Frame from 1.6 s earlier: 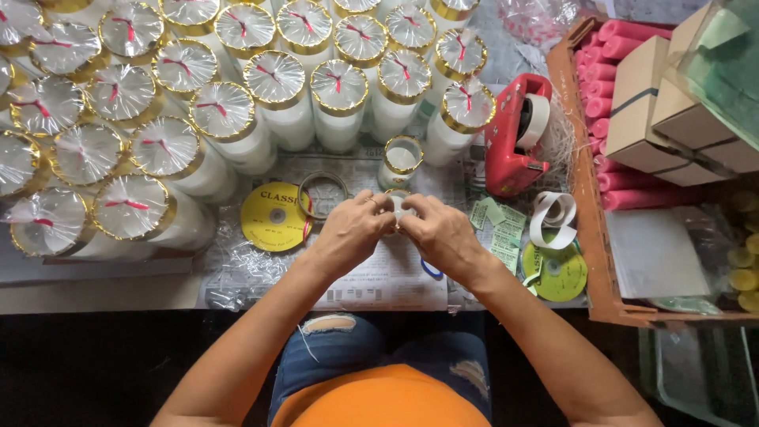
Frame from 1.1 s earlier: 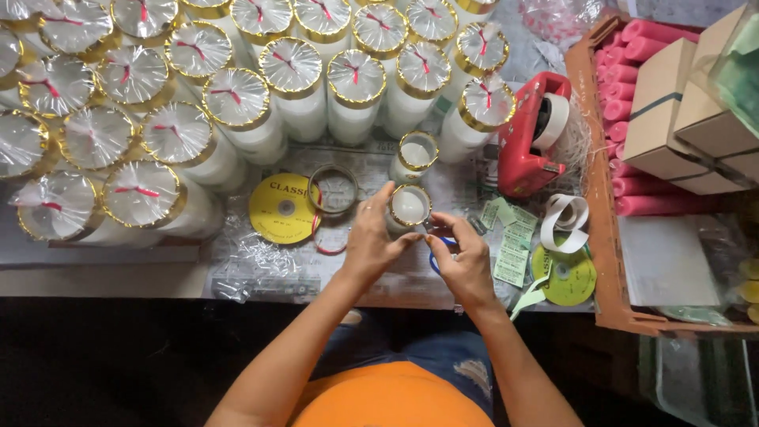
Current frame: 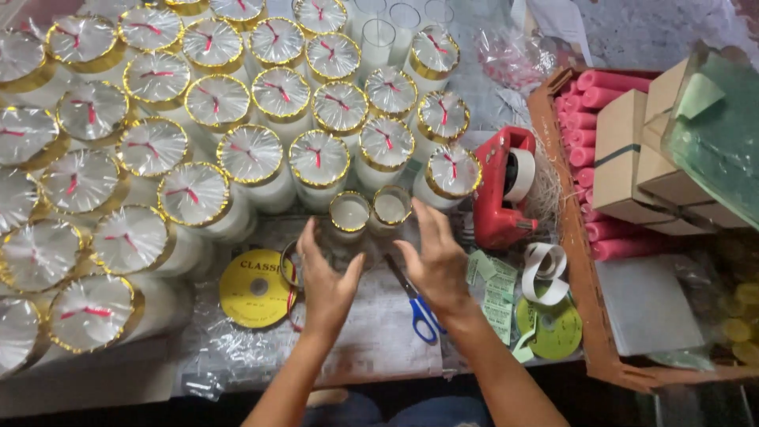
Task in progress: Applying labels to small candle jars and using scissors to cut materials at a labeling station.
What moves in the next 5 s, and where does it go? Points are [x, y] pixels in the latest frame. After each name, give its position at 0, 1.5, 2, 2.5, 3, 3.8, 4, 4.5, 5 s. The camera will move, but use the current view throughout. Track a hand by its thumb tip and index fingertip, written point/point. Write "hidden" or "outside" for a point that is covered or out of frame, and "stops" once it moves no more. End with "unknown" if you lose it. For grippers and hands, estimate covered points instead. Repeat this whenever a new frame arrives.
blue-handled scissors: [416, 306] [416, 306] [416, 306] [428, 307] [443, 325] [434, 321] [433, 323] [435, 323] [421, 299]
left hand: [362, 260]/[313, 220] [322, 340]/[322, 324] [353, 319]/[343, 285] [364, 292]/[369, 282] [392, 280]/[390, 275] [402, 284]/[395, 288] [400, 284]/[392, 288] [408, 283]/[398, 289] outside/[416, 388]

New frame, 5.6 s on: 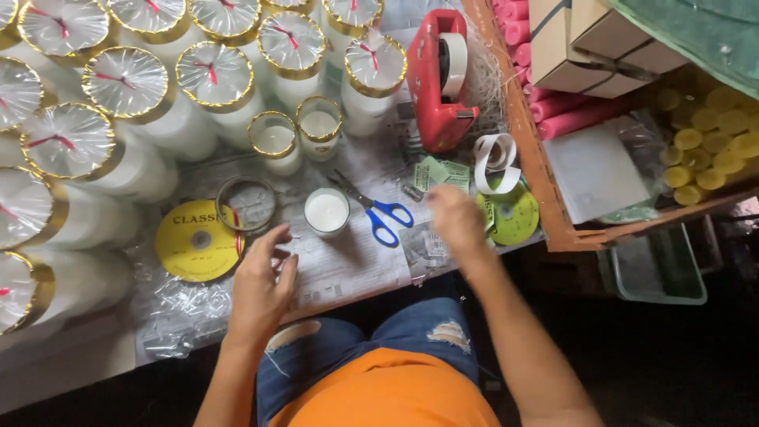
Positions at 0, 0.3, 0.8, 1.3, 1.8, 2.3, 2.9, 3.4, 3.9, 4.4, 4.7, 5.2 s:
small glass candle jar: [326, 212] [326, 212] [326, 212] [326, 212] [326, 212] [345, 234] [355, 226] [352, 221] [341, 226] [339, 223] [333, 221] [328, 224]
green printed label: hidden [424, 174] [452, 170] [334, 249] [411, 238] [389, 256] [357, 246] [358, 242] [347, 247] [345, 244] [342, 242] [336, 241]
left hand: [293, 260]/[287, 226] [310, 269]/[303, 241] [321, 289]/[321, 268] [354, 259]/[350, 252] [331, 258]/[288, 226] [344, 235]/[349, 210] [359, 248]/[344, 204] [358, 244]/[339, 201] [351, 253]/[326, 205] [346, 248]/[321, 202] [343, 244]/[316, 199] [339, 244]/[312, 199]
right hand: [429, 204]/[425, 200] [431, 175]/[428, 162] [444, 174]/[443, 170] [374, 248]/[369, 221] [431, 235]/[425, 233] [410, 247]/[410, 245] [373, 242]/[373, 239] [419, 193]/[414, 197] [465, 109]/[465, 106] [449, 145]/[450, 147] [401, 203]/[396, 211] [351, 232]/[368, 237]

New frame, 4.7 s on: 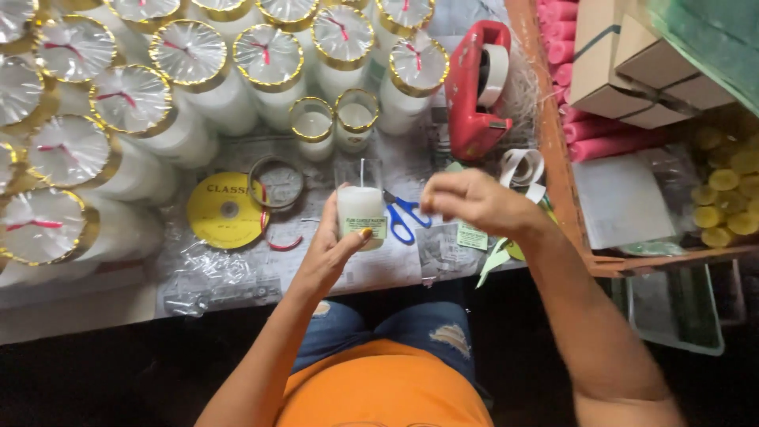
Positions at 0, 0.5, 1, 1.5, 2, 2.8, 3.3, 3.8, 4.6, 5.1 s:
small glass candle jar: [359, 206] [356, 208] [355, 209] [357, 211] [339, 208] [344, 200] [338, 206] [325, 213] [362, 200] [362, 200]
green printed label: [364, 228] [360, 225] [356, 227] [354, 229] [350, 224] [369, 209] [374, 205] [363, 206] hidden hidden
left hand: [365, 229]/[345, 184] [363, 228]/[342, 183] [360, 232]/[341, 184] [340, 226]/[362, 200] [335, 236]/[330, 198] [362, 230]/[324, 184] [368, 233]/[312, 185] [350, 238]/[298, 191] [354, 228]/[358, 172] [428, 294]/[427, 284]
right hand: [428, 197]/[422, 205] [378, 217]/[392, 225] [370, 225]/[391, 223] [404, 219]/[410, 205] [501, 120]/[503, 120] [445, 187]/[440, 192] [381, 221]/[381, 234] [359, 220]/[363, 239] [445, 241]/[447, 243] [518, 161]/[526, 175]

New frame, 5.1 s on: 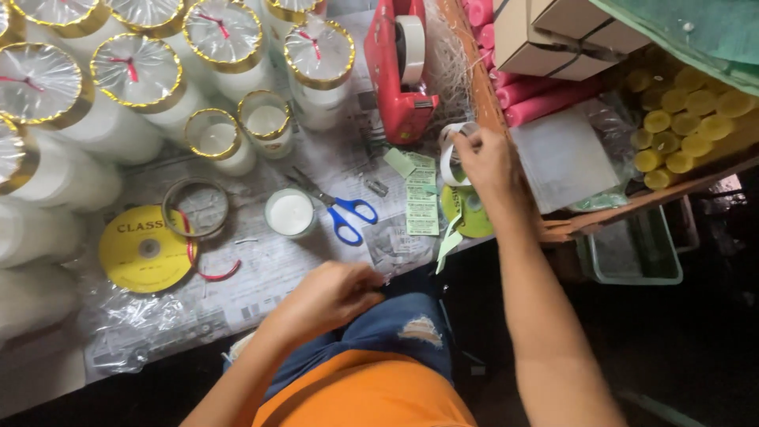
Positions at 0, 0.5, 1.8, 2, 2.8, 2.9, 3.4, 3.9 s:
small glass candle jar: [291, 213] [291, 213] [291, 213] [291, 213] [291, 213] [291, 213] [298, 219] [318, 239]
green printed label: hidden hidden hidden hidden hidden hidden [306, 244] [322, 255]
small round sticker: hidden hidden hidden hidden [403, 188] [413, 191] [366, 239] [315, 231]
left hand: [378, 298]/[377, 287] [450, 173]/[450, 163] [464, 158]/[465, 157] [454, 154]/[454, 151] [387, 223]/[395, 216] [356, 258]/[362, 247] [302, 220]/[303, 189] [286, 214]/[327, 206]
right hand: [453, 137]/[465, 150] [470, 163]/[465, 149] [478, 162]/[470, 156] [482, 161]/[477, 155] [411, 193]/[409, 188] [420, 203]/[421, 194] [374, 248]/[371, 239] [322, 222]/[324, 231]

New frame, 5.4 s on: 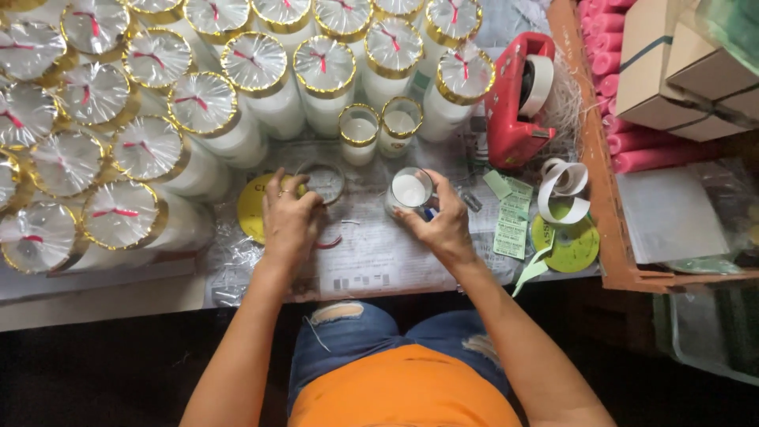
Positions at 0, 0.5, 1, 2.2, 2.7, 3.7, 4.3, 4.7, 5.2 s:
gold tape roll: [319, 184] [364, 245] [386, 259] [361, 225] [338, 181] [344, 176] [354, 179] [359, 183] [358, 193]
left hand: [322, 207]/[317, 204] [348, 262]/[357, 259] [384, 283]/[382, 277] [376, 250]/[369, 251] [365, 202]/[347, 207] [369, 200]/[352, 204] [376, 206]/[360, 207] [380, 211]/[364, 211] [379, 220]/[363, 223]
right hand: [398, 209]/[425, 169] [434, 235]/[434, 227] [416, 251]/[410, 239] [446, 213]/[449, 217] [454, 204]/[460, 205] [456, 190]/[463, 192] [445, 172]/[453, 169] [458, 175]/[454, 163] [406, 207]/[426, 160]

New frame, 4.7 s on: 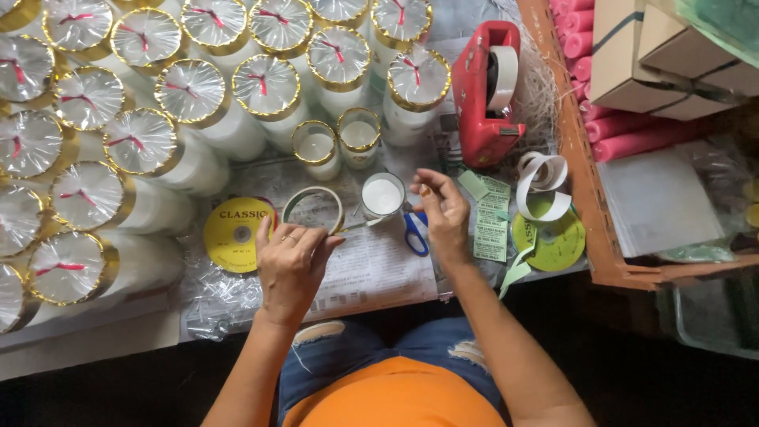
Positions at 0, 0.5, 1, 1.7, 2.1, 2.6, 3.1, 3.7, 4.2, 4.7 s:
small glass candle jar: [382, 197] [382, 197] [374, 192] [376, 189] [378, 193] [378, 193] [379, 195] [392, 224] [379, 201] [407, 239]
gold tape roll: [312, 212] [309, 223] [325, 259] [338, 266] [313, 258] [304, 253] [290, 241] [303, 210] [317, 270] [316, 283]
left hand: [342, 236]/[326, 236] [341, 246]/[325, 250] [361, 277]/[345, 287] [377, 290]/[357, 297] [350, 281]/[332, 285] [341, 277]/[325, 277] [325, 266]/[309, 268] [333, 231]/[313, 237] [351, 290]/[331, 305] [334, 294]/[331, 308]
right hand: [424, 188]/[419, 175] [374, 225]/[390, 173] [356, 216]/[386, 177] [367, 221]/[395, 177] [394, 218]/[404, 171] [406, 183]/[399, 174] [358, 217]/[394, 171] [388, 248]/[397, 200] [369, 224]/[391, 180] [390, 251]/[401, 204]

